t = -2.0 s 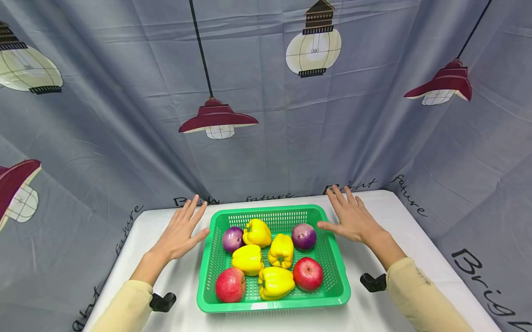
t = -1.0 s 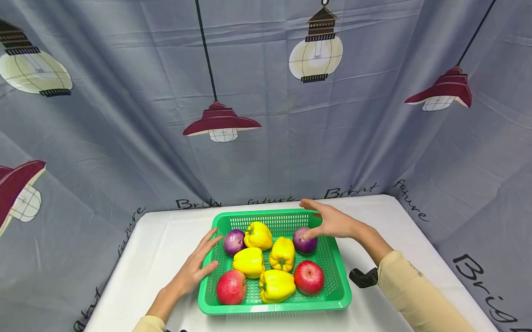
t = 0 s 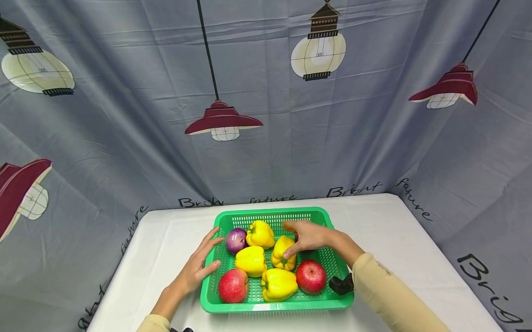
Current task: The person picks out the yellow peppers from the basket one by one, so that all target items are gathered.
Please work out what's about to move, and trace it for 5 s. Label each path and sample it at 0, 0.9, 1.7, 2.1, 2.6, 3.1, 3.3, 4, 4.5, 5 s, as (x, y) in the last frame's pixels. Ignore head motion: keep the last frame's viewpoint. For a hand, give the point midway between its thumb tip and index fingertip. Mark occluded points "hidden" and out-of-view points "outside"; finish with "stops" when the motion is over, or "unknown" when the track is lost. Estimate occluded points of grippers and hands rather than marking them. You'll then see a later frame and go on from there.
yellow bell pepper: (283, 253) (283, 251) (284, 250) (285, 249) (287, 244) (294, 233) (301, 227) (318, 227) (335, 225) (353, 228)
right hand: (288, 240) (281, 247) (284, 253) (285, 249) (286, 243) (293, 230) (301, 224) (321, 223) (340, 220) (359, 223)

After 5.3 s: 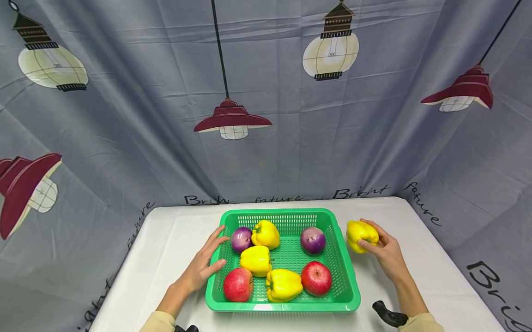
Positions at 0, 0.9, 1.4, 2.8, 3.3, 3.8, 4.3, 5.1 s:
right hand: (368, 231) (364, 239) (368, 240) (366, 221) (347, 220) (321, 221) (306, 217) (278, 233)

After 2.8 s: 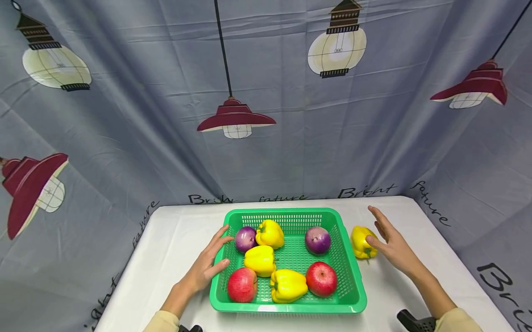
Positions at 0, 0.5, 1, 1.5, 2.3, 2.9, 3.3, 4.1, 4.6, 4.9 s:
right hand: (373, 222) (353, 220) (327, 221) (311, 217) (283, 233) (277, 233) (272, 232) (271, 231) (276, 225) (276, 223)

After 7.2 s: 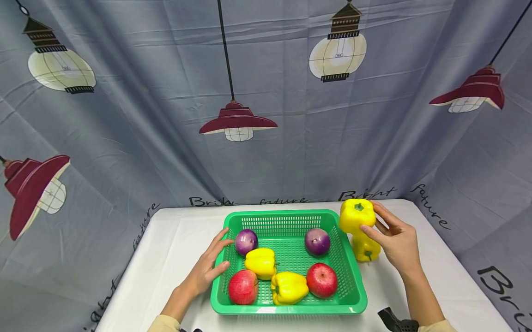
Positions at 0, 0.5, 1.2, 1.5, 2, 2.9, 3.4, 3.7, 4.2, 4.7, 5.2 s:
yellow bell pepper: (357, 217) (380, 234) (377, 264) (381, 282) (379, 292) (376, 288) stops
right hand: (375, 217) (399, 235) (396, 262) (396, 277) (393, 283) (390, 277) (401, 266) (404, 266) (410, 254) (385, 237) (357, 229)

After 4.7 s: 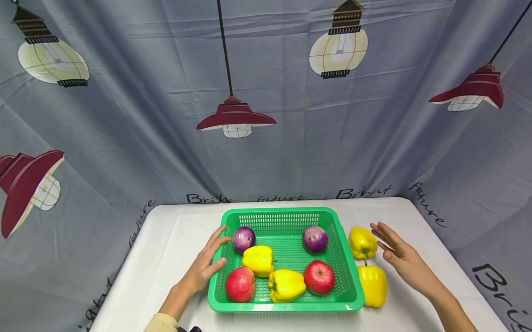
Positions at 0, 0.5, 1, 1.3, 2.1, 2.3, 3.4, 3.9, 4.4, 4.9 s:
yellow bell pepper: (258, 261) (258, 261) (258, 261) (258, 261) (258, 261) (258, 261) (258, 260) (259, 253) (262, 241) (272, 230)
right hand: (383, 235) (355, 227) (337, 221) (324, 219) (288, 230) (280, 237) (265, 260) (266, 253) (269, 242) (278, 230)

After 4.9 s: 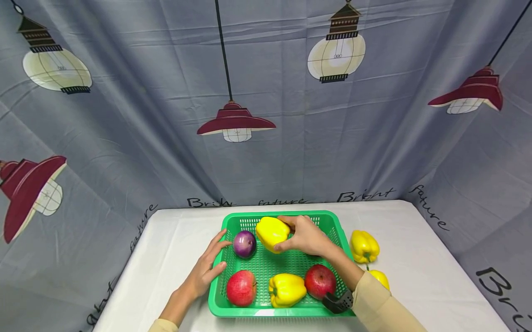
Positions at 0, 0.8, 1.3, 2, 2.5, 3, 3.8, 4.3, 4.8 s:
yellow bell pepper: (273, 234) (290, 231) (308, 232) (340, 227) (360, 227) (379, 231) (398, 242) (395, 249) (394, 248)
right hand: (279, 234) (298, 231) (318, 232) (351, 227) (370, 227) (391, 231) (410, 241) stops

